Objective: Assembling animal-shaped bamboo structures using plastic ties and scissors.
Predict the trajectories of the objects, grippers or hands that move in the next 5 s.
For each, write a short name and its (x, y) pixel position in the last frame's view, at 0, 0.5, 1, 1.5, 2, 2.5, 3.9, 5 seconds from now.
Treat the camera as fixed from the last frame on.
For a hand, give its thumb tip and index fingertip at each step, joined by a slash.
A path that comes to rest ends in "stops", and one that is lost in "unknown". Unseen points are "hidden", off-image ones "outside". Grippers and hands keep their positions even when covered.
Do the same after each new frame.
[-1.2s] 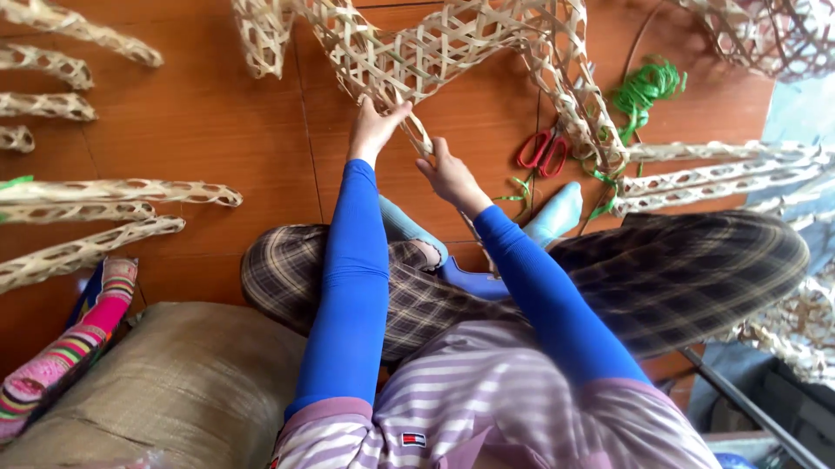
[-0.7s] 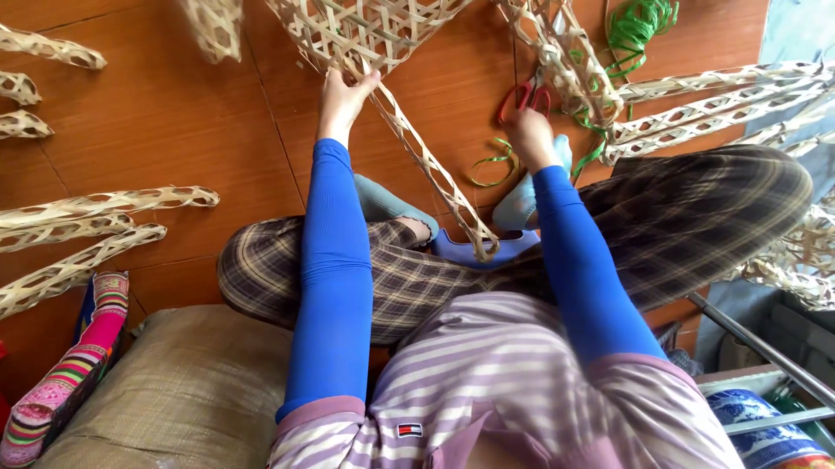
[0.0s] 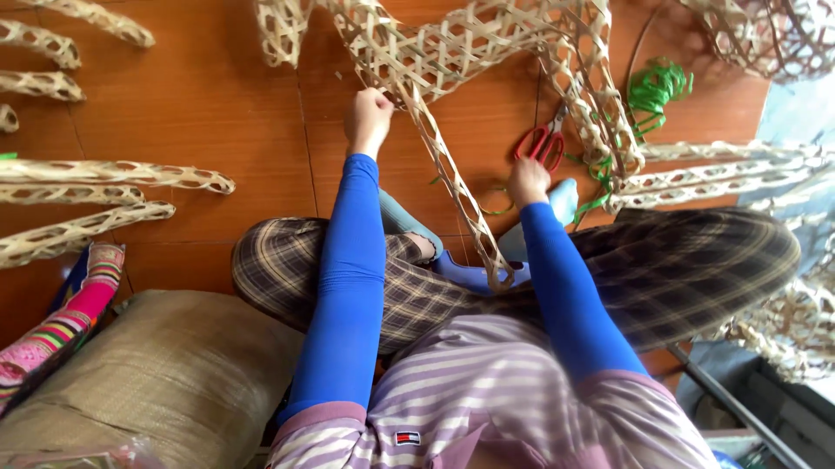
woven bamboo horse body: (457, 46) (445, 64) (445, 60) (440, 68) (428, 74) (427, 90) (460, 74) (484, 82)
woven bamboo leg tube: (454, 185) (444, 202) (443, 210) (435, 216) (448, 212) (448, 216) (469, 221) (469, 234)
short green plastic tie: (497, 206) (449, 132) (413, 141) hidden hidden hidden (407, 135) (421, 137)
left hand: (392, 98)/(383, 108) (381, 129)/(382, 134) (413, 128)/(409, 130) (383, 150)/(383, 147) (382, 142)/(380, 140) (366, 124)/(374, 135) (414, 120)/(410, 119) (418, 128)/(416, 127)
right hand: (509, 174)/(518, 169) (440, 137)/(444, 132) (415, 144)/(417, 141) (404, 128)/(413, 131) (395, 138)/(387, 136) (402, 152)/(397, 152) (415, 117)/(414, 115) (436, 123)/(440, 124)

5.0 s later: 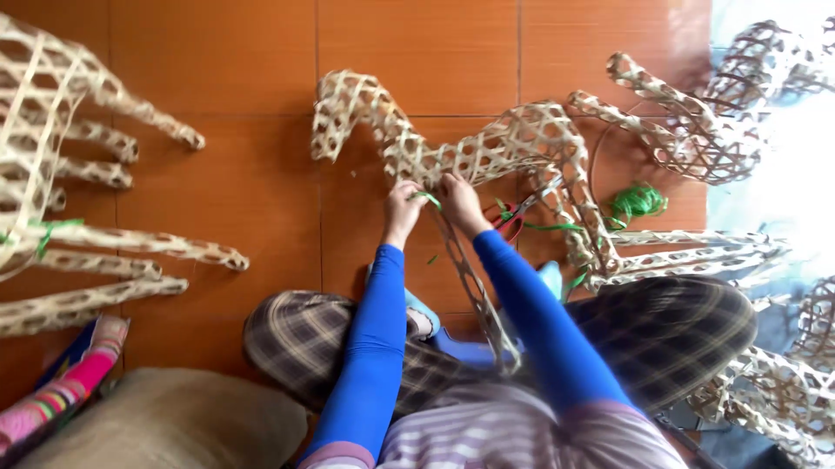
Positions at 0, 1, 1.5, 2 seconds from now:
short green plastic tie: (428, 198) (445, 176) (425, 172) (421, 175)
left hand: (426, 191)/(424, 191) (429, 178)/(429, 175) (423, 180)/(426, 176) (417, 182)/(414, 164)
right hand: (440, 188)/(444, 188) (431, 179)/(432, 180) (426, 187)/(424, 173) (425, 191)/(427, 186)

